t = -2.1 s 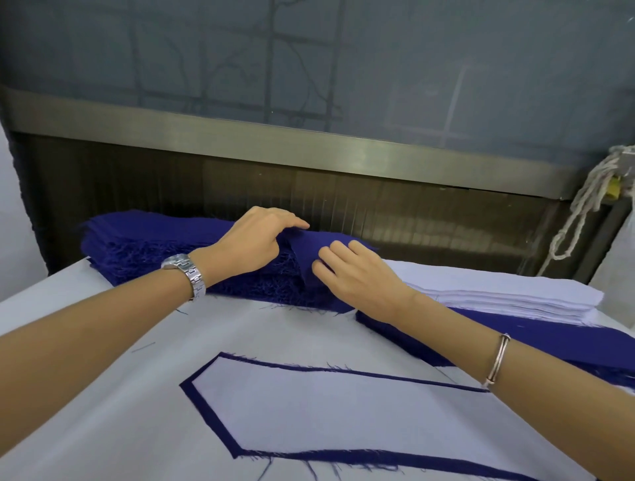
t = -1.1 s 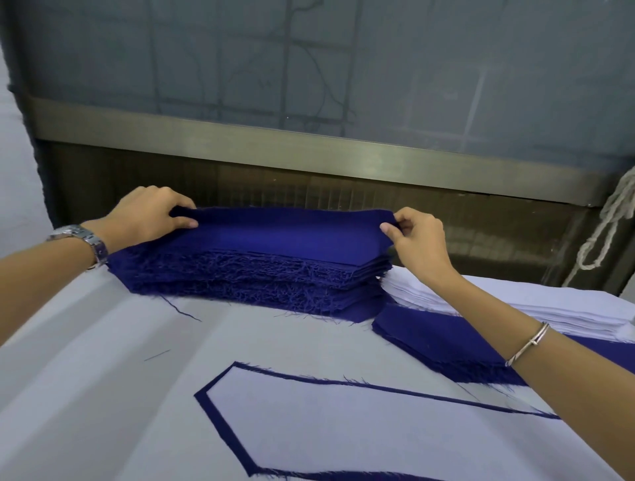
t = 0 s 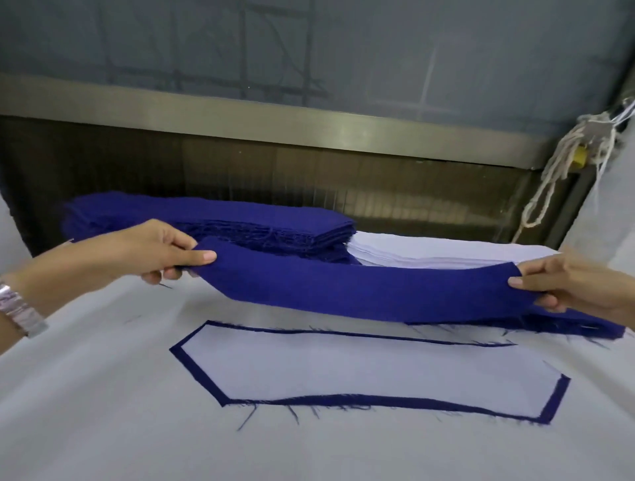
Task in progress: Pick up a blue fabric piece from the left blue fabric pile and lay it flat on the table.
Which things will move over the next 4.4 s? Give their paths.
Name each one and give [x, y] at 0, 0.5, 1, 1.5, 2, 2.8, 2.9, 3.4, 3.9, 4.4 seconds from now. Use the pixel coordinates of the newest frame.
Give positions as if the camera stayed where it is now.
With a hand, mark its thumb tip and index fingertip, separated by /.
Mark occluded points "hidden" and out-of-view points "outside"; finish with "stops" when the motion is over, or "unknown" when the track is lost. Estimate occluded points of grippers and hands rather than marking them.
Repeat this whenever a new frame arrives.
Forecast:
blue fabric piece: [362, 291] [366, 366] [366, 373] [369, 373] [367, 372] [373, 373] [373, 372] [385, 343] [438, 287] [466, 292]
left hand: [220, 259]/[196, 278] [211, 329]/[186, 345] [210, 332]/[177, 351] [215, 335]/[183, 356] [209, 315]/[185, 323] [233, 341]/[213, 343] [234, 330]/[223, 337] [225, 319]/[225, 316] [313, 257]/[310, 266] [354, 265]/[347, 270]
right hand: [510, 287]/[504, 296] [530, 358]/[541, 360] [530, 359]/[533, 360] [527, 362]/[527, 357] [529, 343]/[536, 351] [528, 361]/[515, 344] [528, 358]/[511, 339] [545, 333]/[528, 328] [569, 287]/[583, 290] [585, 293]/[597, 303]

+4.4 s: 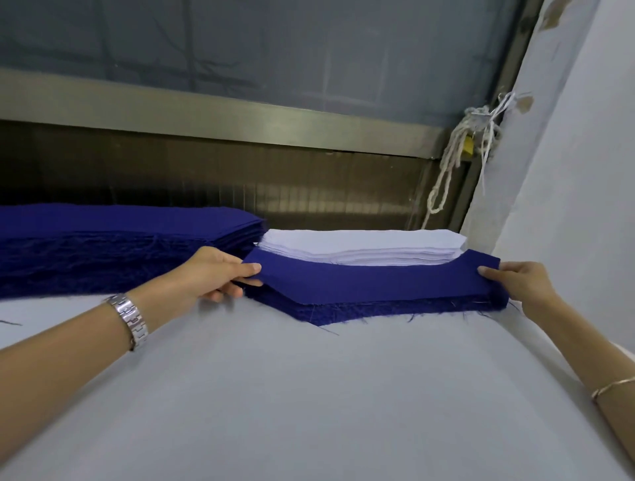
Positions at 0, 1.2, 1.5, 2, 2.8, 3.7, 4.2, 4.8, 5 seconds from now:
blue fabric piece: [109, 219] [109, 219] [109, 219] [109, 219] [109, 219] [87, 220] [90, 218] [93, 207] [101, 200]
left hand: [262, 268]/[257, 272] [262, 275]/[260, 285] [259, 279]/[253, 290] [256, 282]/[241, 305] [76, 204]/[74, 202] [53, 218]/[58, 215] [57, 219]/[59, 208] [49, 210]/[49, 181] outside
right hand: [477, 270]/[486, 278] [488, 276]/[496, 285] [490, 281]/[502, 292] [472, 261]/[475, 257] [257, 207]/[254, 214] [237, 202]/[240, 194] [242, 195]/[242, 192] [243, 185]/[243, 187] [256, 179]/[255, 179]

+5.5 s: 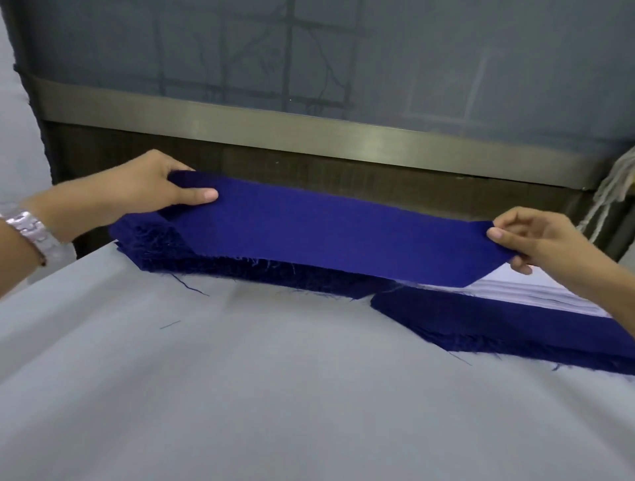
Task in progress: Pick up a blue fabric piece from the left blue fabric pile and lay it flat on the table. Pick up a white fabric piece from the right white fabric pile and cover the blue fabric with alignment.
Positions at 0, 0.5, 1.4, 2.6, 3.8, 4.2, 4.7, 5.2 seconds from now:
blue fabric piece: [337, 234] [386, 363] [411, 393] [408, 409] stops
white fabric piece: [516, 278] [516, 278] [516, 278] [516, 278] [498, 269] [499, 264] [501, 252] [451, 266]
left hand: [217, 191]/[215, 190] [258, 320]/[237, 335] [269, 348]/[248, 320] [413, 265]/[413, 252] [412, 251]/[404, 246] [406, 252]/[409, 235] [415, 220]/[407, 223] [339, 223]/[341, 236]
right hand: [490, 231]/[490, 235] [547, 354]/[560, 356] [566, 382]/[581, 380] [618, 276]/[611, 280] [608, 280]/[618, 263] [607, 281]/[605, 276] [615, 270]/[614, 271] [587, 284]/[581, 289]

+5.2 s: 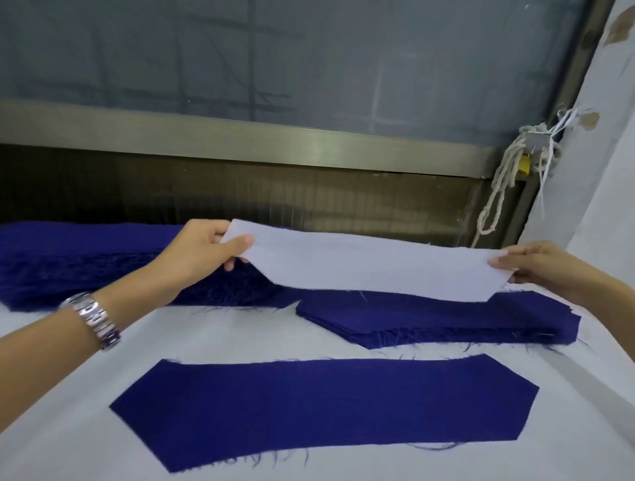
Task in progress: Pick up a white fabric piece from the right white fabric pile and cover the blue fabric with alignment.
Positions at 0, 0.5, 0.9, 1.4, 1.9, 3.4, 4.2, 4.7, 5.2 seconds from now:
white fabric piece: [367, 264] [348, 355] [342, 391] [340, 395] [340, 400] [330, 398] stops
left hand: [250, 232]/[254, 245] [195, 334]/[183, 348] [179, 382]/[184, 379] [176, 382]/[176, 383] [177, 386]/[174, 388] [183, 328]/[172, 332] [328, 249]/[334, 244] [341, 248]/[334, 238] [337, 254]/[337, 233]
right hand: [489, 265]/[486, 270] [492, 337]/[491, 344] [482, 359]/[490, 366] [481, 365]/[483, 368] [485, 372]/[487, 370] [491, 333]/[500, 342] [509, 258]/[510, 263] [509, 258]/[509, 259] [517, 256]/[516, 252]

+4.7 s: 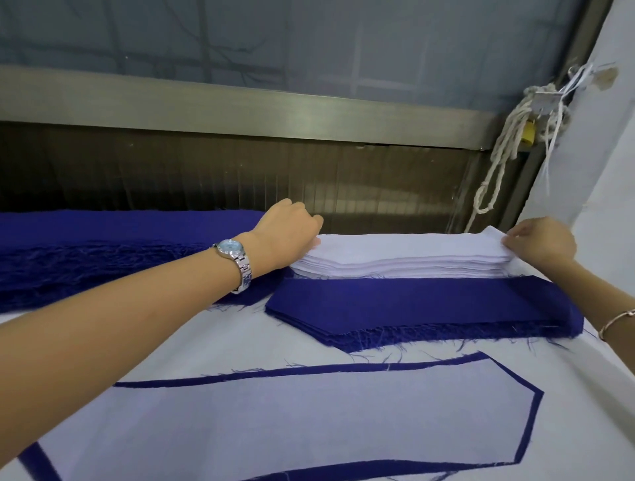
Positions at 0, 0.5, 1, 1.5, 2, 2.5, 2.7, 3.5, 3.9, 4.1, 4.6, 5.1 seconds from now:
white fabric piece: [409, 245] [411, 240] [416, 239] [381, 220] [297, 327] [297, 416] [299, 416] [300, 422] [299, 420] [301, 418] [298, 421] [287, 422]
left hand: [320, 233]/[313, 221] [317, 239]/[317, 215] [320, 223]/[317, 220] [256, 186]/[257, 189] [117, 302]/[127, 307] [95, 400]/[106, 402] [93, 417]/[84, 410] [106, 426]/[30, 432] [68, 420]/[35, 428] [67, 416]/[23, 427] [71, 413]/[22, 428] [97, 233]/[85, 240]
right hand: [508, 239]/[508, 240] [517, 237]/[516, 233] [519, 234]/[521, 240] [508, 229]/[508, 236] [490, 305]/[511, 313] [498, 370]/[529, 370] [494, 375]/[526, 367] [500, 387]/[505, 370] [498, 375]/[495, 352] [500, 374]/[493, 350] [509, 374]/[505, 351] [351, 251]/[348, 262]

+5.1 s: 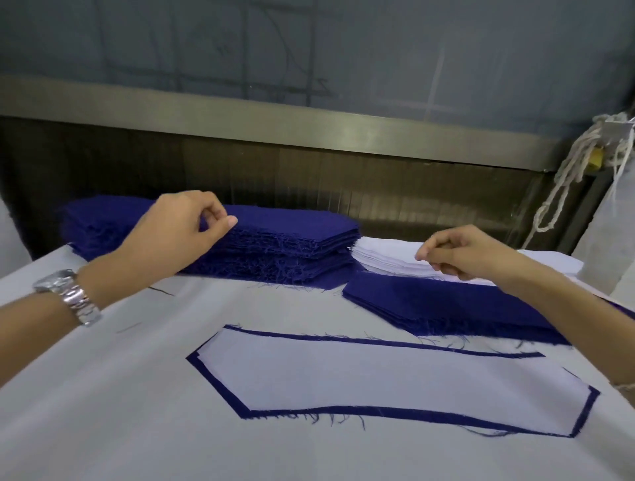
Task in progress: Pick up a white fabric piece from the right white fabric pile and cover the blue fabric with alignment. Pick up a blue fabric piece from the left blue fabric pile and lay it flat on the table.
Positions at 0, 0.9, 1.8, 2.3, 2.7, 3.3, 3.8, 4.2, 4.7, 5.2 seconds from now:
blue fabric piece: [233, 218] [233, 218] [212, 212] [211, 212] [224, 208] [245, 199] [321, 233] [390, 319] hidden hidden
left hand: [236, 219]/[227, 223] [257, 216]/[257, 215] [257, 218]/[257, 216] [257, 217]/[258, 205] [252, 213]/[251, 192] [140, 188]/[136, 185] [192, 201]/[191, 206] [236, 292]/[223, 313] unknown
right hand: [420, 252]/[417, 261] [328, 214]/[333, 225] [333, 201]/[339, 195] [341, 197]/[346, 199] [348, 202]/[349, 200] [375, 186]/[374, 182] [470, 246]/[469, 248] [534, 313]/[548, 318] unknown

